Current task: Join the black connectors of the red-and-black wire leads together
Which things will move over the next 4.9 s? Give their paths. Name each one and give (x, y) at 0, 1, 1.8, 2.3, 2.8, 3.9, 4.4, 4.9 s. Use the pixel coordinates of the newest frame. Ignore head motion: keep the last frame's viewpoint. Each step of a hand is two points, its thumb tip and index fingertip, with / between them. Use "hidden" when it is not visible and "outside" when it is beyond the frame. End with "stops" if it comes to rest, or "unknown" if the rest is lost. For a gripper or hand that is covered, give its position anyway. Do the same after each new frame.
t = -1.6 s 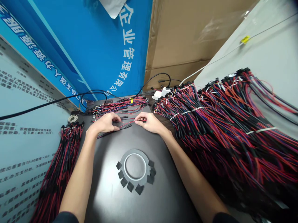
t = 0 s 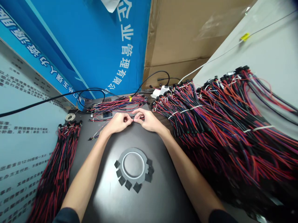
red-and-black wire lead with black connectors: (130, 120) (129, 122) (124, 124) (123, 125) (119, 125) (119, 126) (120, 125) (129, 123)
left hand: (132, 121)/(130, 124) (128, 122)/(128, 124) (121, 124)/(120, 127) (116, 125)/(115, 130) (106, 125)/(106, 131) (95, 127)/(97, 131) (97, 127)/(99, 130) (131, 122)/(131, 123)
right hand: (135, 120)/(132, 115) (132, 121)/(131, 121) (135, 120)/(133, 123) stops

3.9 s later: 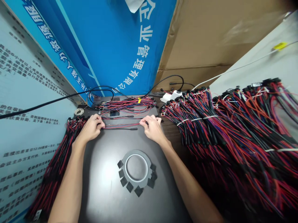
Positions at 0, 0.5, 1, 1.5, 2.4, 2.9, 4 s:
red-and-black wire lead with black connectors: (125, 126) (126, 125) (135, 123) (135, 122) (134, 123) (132, 123) (130, 124)
left hand: (102, 124)/(103, 128) (104, 123)/(105, 127) (137, 123)/(138, 124) (135, 121)/(136, 124) (134, 125)/(136, 126) (129, 124)/(129, 127) (129, 124)/(129, 126)
right hand: (142, 123)/(141, 125) (142, 122)/(140, 125) (141, 121)/(140, 124) (143, 119)/(140, 122) (140, 121)/(139, 124) (142, 120)/(141, 124) (133, 123)/(133, 125)

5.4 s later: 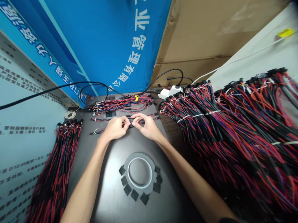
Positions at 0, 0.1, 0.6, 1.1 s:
right hand: (134, 124)/(131, 118) (134, 124)/(132, 118) (136, 123)/(135, 119) (139, 122)/(139, 123)

